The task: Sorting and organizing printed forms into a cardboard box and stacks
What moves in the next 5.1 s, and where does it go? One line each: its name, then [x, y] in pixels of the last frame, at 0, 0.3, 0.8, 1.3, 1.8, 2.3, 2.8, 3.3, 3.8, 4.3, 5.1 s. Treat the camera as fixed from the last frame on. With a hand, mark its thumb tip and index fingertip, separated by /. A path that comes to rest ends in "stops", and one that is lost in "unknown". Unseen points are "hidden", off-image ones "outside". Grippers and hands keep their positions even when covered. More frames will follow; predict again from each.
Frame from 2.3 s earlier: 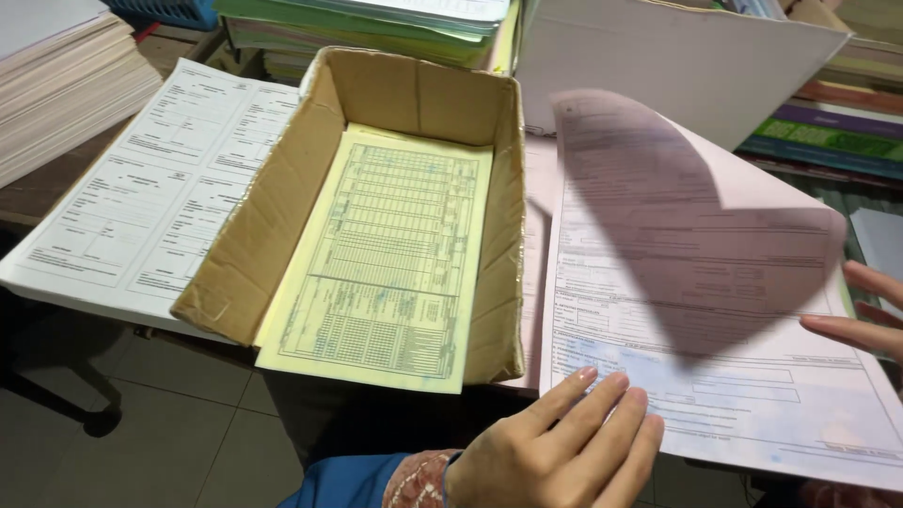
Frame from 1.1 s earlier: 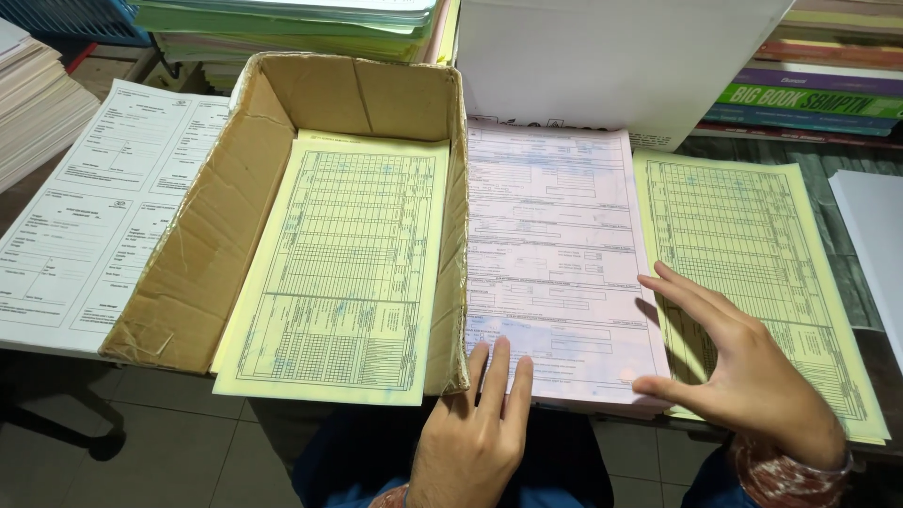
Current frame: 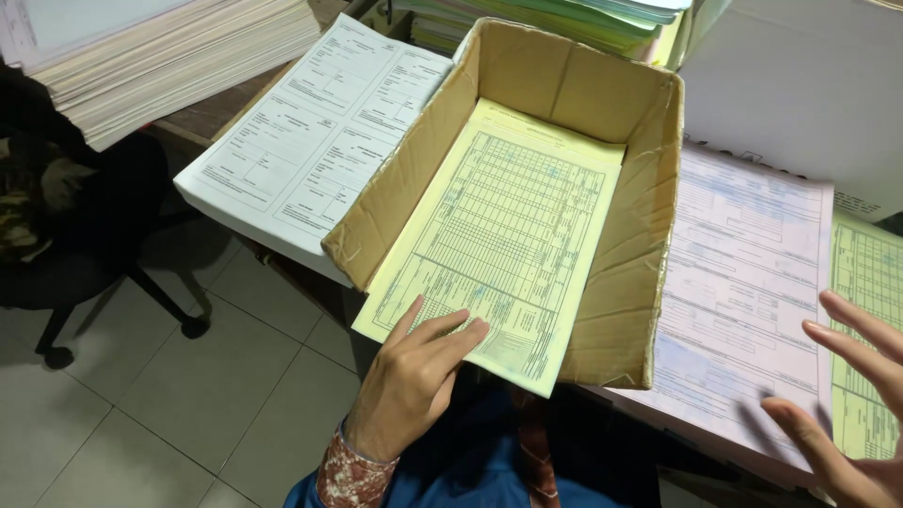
yellow form with tables: [497, 251] [496, 251] [503, 271] [779, 350] outside outside [899, 388] [898, 387] [893, 380] stops
white grid form: hidden [495, 248] [495, 248] [495, 248] [495, 248] [495, 248] [495, 248] [495, 248] [495, 248] [502, 249] [479, 234]
left hand: [445, 356]/[482, 318] [433, 361]/[483, 326] [456, 364]/[484, 341] [706, 495]/[727, 455] outside [892, 491]/outside [887, 479]/[875, 451] [895, 489]/[884, 451] outside [486, 366]/[507, 342] [434, 327]/[441, 322]
right hand: [770, 407]/[814, 325] [634, 387]/[642, 310] [553, 330]/[527, 319] outside outside outside outside outside outside [886, 389]/[864, 348] [573, 291]/[521, 243]

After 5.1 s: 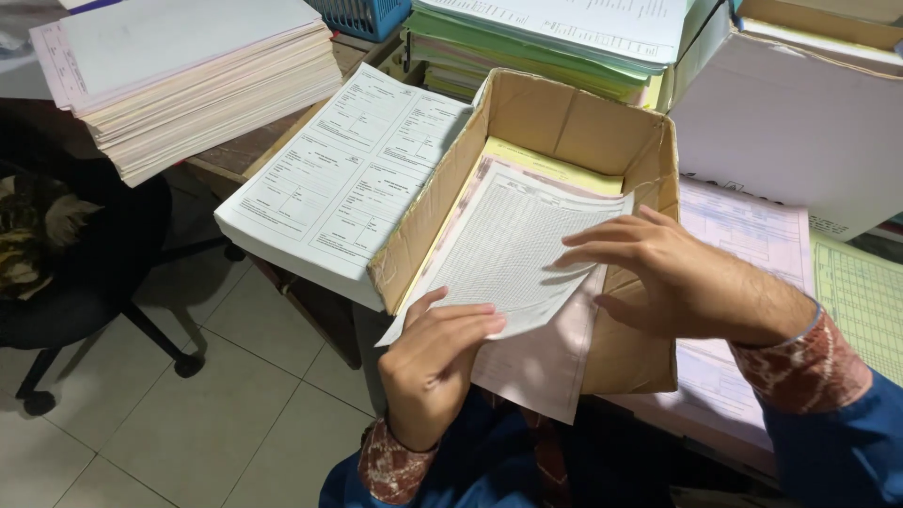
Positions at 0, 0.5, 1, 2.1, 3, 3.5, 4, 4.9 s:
white grid form: [511, 254] [596, 268] [518, 134] [296, 156] [362, 179] [361, 172] stops
pink form with black smudges: [543, 353] [543, 353] [543, 353] [543, 353] [543, 353] [543, 353] [498, 240] [788, 304]
left hand: [491, 335]/[501, 329] [522, 383]/[545, 369] [312, 155]/[328, 59] [224, 276]/[227, 140] [259, 250]/[275, 159] [263, 244]/[264, 157] [492, 358]/[503, 323] unknown
right hand: [609, 301]/[559, 258] [777, 212]/[742, 213] [658, 204]/[658, 218] [280, 244]/[293, 219] [408, 95]/[422, 72] [408, 101]/[426, 83] [429, 95]/[428, 51] outside/[869, 341]

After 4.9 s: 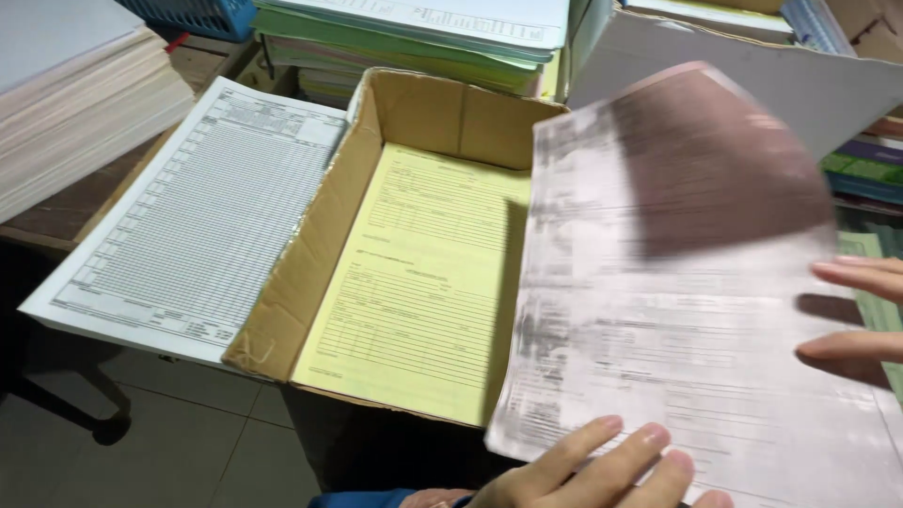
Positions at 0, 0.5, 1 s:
pink form with black smudges: [691, 303] [712, 325] [666, 307]
right hand: [831, 410]/[768, 336] [802, 391]/[814, 367] [792, 363]/[758, 336]

